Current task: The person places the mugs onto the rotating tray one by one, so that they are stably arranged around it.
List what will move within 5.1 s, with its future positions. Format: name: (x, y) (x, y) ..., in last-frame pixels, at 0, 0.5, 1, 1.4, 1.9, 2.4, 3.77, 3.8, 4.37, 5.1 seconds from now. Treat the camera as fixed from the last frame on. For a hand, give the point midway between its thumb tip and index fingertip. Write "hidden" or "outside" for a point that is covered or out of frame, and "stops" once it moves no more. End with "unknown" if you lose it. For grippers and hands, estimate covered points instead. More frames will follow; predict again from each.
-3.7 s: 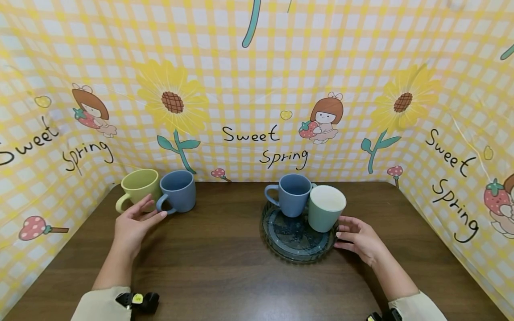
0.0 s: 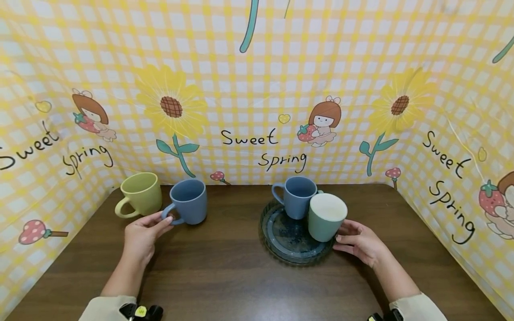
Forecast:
blue mug: (189, 202) (192, 203) (198, 204) (203, 203) (212, 202) (222, 201) (249, 200) (250, 200) (261, 197) (272, 193)
left hand: (165, 214) (167, 215) (172, 217) (176, 216) (183, 213) (192, 212) (220, 208) (220, 208) (232, 204) (243, 199)

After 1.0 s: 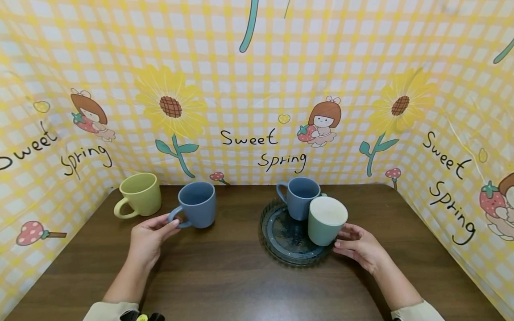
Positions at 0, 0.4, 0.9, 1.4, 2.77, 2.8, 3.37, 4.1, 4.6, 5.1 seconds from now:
blue mug: (198, 205) (203, 204) (211, 203) (222, 202) (249, 201) (250, 200) (260, 198) (272, 194) (274, 193) (277, 196)
left hand: (171, 218) (175, 217) (182, 213) (192, 213) (219, 209) (220, 208) (231, 204) (242, 199) (247, 199) (252, 204)

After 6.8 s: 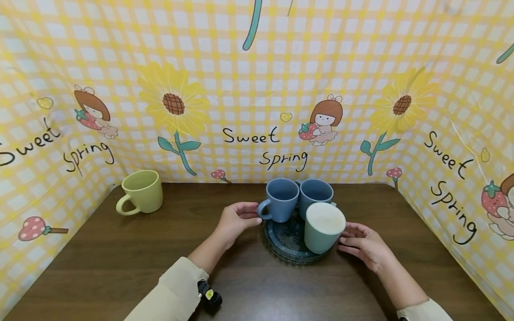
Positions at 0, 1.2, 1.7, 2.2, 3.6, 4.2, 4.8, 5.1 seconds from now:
left hand: (252, 212) (219, 222) (205, 223) (191, 221) (153, 214) (137, 209) (128, 204) (127, 201)
right hand: (331, 230) (332, 223) (330, 217) (329, 216) (327, 222) (327, 223) stops

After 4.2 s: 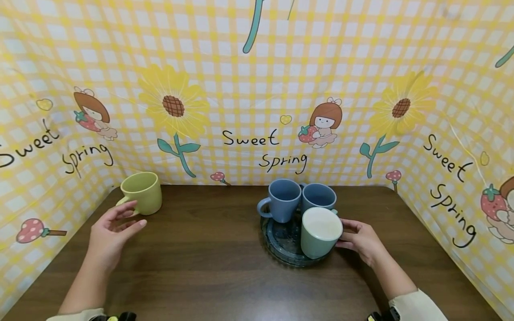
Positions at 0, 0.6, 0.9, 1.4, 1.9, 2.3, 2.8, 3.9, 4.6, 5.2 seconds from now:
left hand: (136, 211) (127, 206) (126, 203) (120, 200) (122, 202) (121, 207) (119, 206) (117, 211) (118, 213) (120, 215)

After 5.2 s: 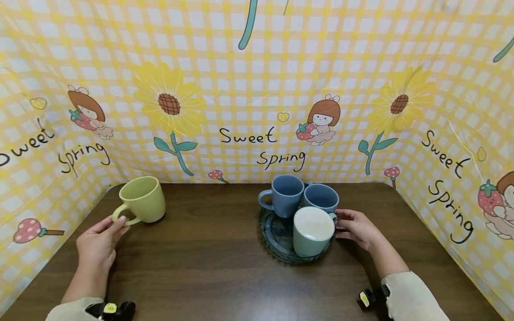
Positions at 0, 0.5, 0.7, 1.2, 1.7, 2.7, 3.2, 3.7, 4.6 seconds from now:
blue mug: (287, 195) (289, 195) (289, 194) (291, 194) (292, 194) (295, 192) (297, 191) stops
yellow-green mug: (143, 200) (150, 199) (153, 198) (156, 200) (163, 199) (177, 198) (185, 198) (191, 196) (203, 194)
blue mug: (320, 199) (323, 200) (323, 201) (324, 202) (324, 203) (325, 207) (326, 210) stops
mint mug with white interior: (312, 232) (310, 232) (309, 232) (308, 233) (307, 232) (302, 232) (300, 232) stops
left hand: (117, 214) (123, 213) (125, 213) (127, 214) (133, 213) (146, 212) (154, 211) (159, 209) (172, 205)
right hand: (325, 216) (325, 219) (325, 219) (325, 221) (324, 222) (326, 226) (325, 228) (324, 230) (327, 227)

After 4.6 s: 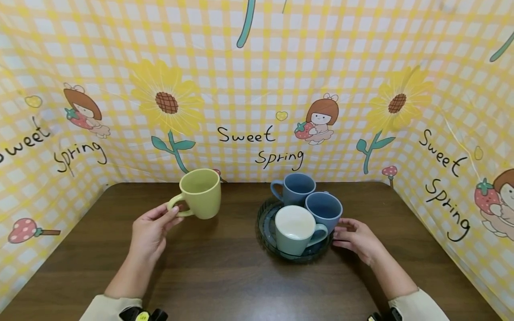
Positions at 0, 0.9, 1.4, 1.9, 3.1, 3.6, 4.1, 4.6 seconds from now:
blue mug: (299, 189) (299, 189) (300, 189) (303, 189) (308, 190) stops
yellow-green mug: (201, 193) (213, 195) (218, 194) (223, 193) (242, 191) (253, 192) (261, 189) (268, 189)
blue mug: (324, 211) (324, 212) (324, 214) (323, 218) (320, 223) stops
mint mug with white interior: (295, 230) (294, 230) (292, 229) (288, 228) (283, 226) stops
left hand: (170, 205) (182, 204) (187, 205) (194, 203) (211, 200) (223, 199) (230, 196) (238, 196)
right hand: (326, 226) (320, 217) (322, 219) (322, 222) (324, 227) stops

